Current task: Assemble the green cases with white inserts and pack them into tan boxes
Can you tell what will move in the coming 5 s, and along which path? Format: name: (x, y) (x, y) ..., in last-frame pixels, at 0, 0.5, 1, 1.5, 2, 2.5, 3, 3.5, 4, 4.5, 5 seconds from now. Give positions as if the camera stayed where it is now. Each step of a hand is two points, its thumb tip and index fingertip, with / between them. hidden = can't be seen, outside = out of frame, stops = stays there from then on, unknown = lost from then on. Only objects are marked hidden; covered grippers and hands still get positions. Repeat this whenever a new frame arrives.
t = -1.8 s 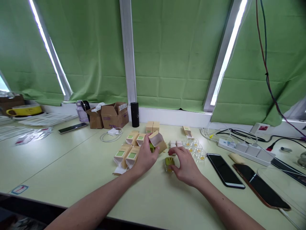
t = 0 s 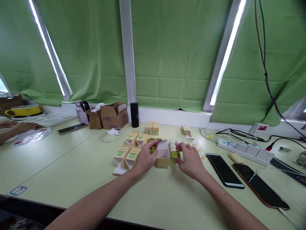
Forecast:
small tan cardboard box: (163, 158) (165, 161) (167, 163) stops
assembled green and clear case: (175, 156) (177, 143) (173, 147) (171, 152) (168, 155) (167, 157) (167, 160) stops
left hand: (157, 150)/(161, 141) (159, 153)/(164, 142) (160, 155)/(165, 143) (158, 156)/(166, 143) (159, 157)/(166, 143) (158, 157)/(166, 143) (158, 157)/(166, 142) (158, 157)/(166, 143) (159, 154)/(166, 143) (163, 155)/(166, 143) (167, 154)/(165, 144)
right hand: (177, 158)/(177, 152) (182, 145)/(186, 139) (176, 150)/(180, 142) (173, 156)/(174, 147) (171, 159)/(170, 156) (171, 153)/(169, 156) (169, 156)/(166, 159) (173, 153)/(169, 153) (177, 149)/(177, 146) (175, 151)/(176, 146) (173, 153)/(175, 147)

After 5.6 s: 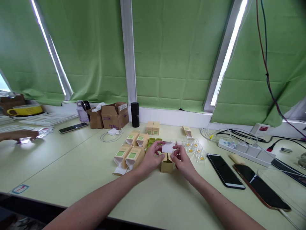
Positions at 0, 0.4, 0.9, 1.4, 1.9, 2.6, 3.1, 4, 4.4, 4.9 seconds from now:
left hand: (166, 156)/(165, 145) (165, 156)/(165, 146) (166, 155)/(165, 149) (166, 156)/(165, 155) (164, 156)/(164, 156) (163, 160)/(164, 160) (162, 162)/(163, 163) (163, 164)/(160, 167) (161, 151)/(162, 156) (161, 152)/(159, 159)
right hand: (171, 154)/(173, 149) (170, 155)/(173, 150) (170, 155)/(173, 149) (179, 152)/(178, 144) (174, 160)/(171, 156) (175, 161)/(173, 160) (175, 162)/(174, 161) (175, 164)/(174, 164) (177, 166)/(174, 161) (179, 158)/(178, 154)

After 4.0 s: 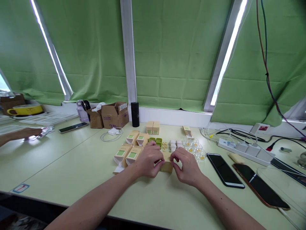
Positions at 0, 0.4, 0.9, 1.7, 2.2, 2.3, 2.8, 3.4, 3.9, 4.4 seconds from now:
small tan cardboard box: (167, 164) (167, 163) (166, 162) (168, 161) (169, 160) (170, 160) (170, 160) (168, 127) (165, 129) (164, 127)
left hand: (163, 163)/(160, 166) (161, 151)/(162, 155) (161, 152)/(159, 159) (162, 153)/(158, 161) (164, 155)/(166, 152) (167, 160)/(170, 149) (167, 163)/(173, 154) (166, 129)/(169, 125) (166, 134)/(167, 129) (170, 142)/(170, 134)
right hand: (175, 164)/(173, 163) (177, 165)/(174, 161) (179, 157)/(178, 153) (179, 157)/(177, 153) (181, 167)/(178, 163) (182, 170)/(178, 166) (179, 168)/(177, 167) (171, 169)/(175, 168) stops

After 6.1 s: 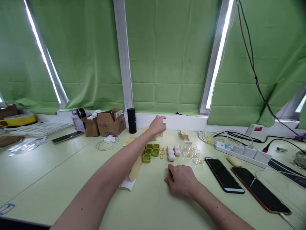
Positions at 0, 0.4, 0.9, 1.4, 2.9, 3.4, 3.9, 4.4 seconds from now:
green case shell: (147, 158) (147, 158) (147, 159) (157, 159) (164, 156) (166, 155) (165, 157) (160, 147)
left hand: (165, 124)/(165, 120) (149, 144)/(150, 147) (142, 162)/(142, 165) (149, 165)/(153, 169) (160, 155)/(161, 152) (158, 155)/(161, 151) (160, 163)/(166, 149) (162, 153)/(162, 141)
right hand: (169, 179)/(172, 177) (168, 178)/(172, 178) (168, 176)/(169, 171) (169, 170)/(166, 158) (168, 164)/(166, 150) (167, 161)/(167, 151) (167, 161)/(166, 153) (170, 158)/(168, 155)

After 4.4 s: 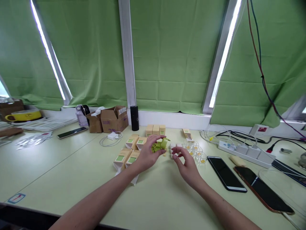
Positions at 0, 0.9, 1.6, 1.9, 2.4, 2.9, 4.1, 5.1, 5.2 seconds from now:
green case shell: (164, 144) (162, 144) (162, 145) (163, 146) (164, 148) (165, 149) (169, 154) (169, 157) (169, 157)
small yellow ring insert: hidden hidden (170, 162) (176, 155) (174, 153) (177, 148) (172, 154) hidden hidden
left hand: (166, 150)/(166, 138) (162, 148)/(160, 138) (163, 149)/(160, 140) (164, 150)/(161, 141) (165, 151)/(162, 143) (166, 152)/(163, 144) (171, 161)/(166, 149) (172, 165)/(168, 152) (172, 165)/(169, 152)
right hand: (174, 155)/(172, 152) (167, 154)/(165, 155) (171, 161)/(172, 161) (176, 151)/(177, 152) (174, 154)/(174, 150) (178, 147)/(177, 151) (176, 156)/(171, 154) (175, 156)/(171, 159) (174, 156)/(171, 160)

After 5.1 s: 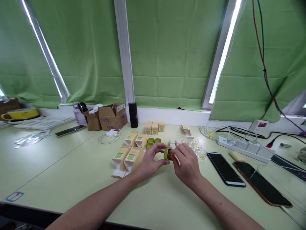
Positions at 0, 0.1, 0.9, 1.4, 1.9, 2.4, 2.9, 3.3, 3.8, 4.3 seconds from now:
left hand: (171, 162)/(167, 149) (171, 162)/(167, 149) (169, 159)/(167, 147) (164, 150)/(164, 151) (166, 151)/(164, 154) (166, 150)/(164, 154) (166, 150)/(164, 154) (166, 150)/(163, 154) (164, 149)/(162, 153) (158, 146)/(159, 145)
right hand: (173, 153)/(170, 156) (173, 153)/(170, 157) (172, 158)/(168, 145) (173, 156)/(169, 146) (172, 157)/(168, 148) (172, 157)/(168, 148) (172, 157)/(169, 147) (172, 156)/(169, 147) stops

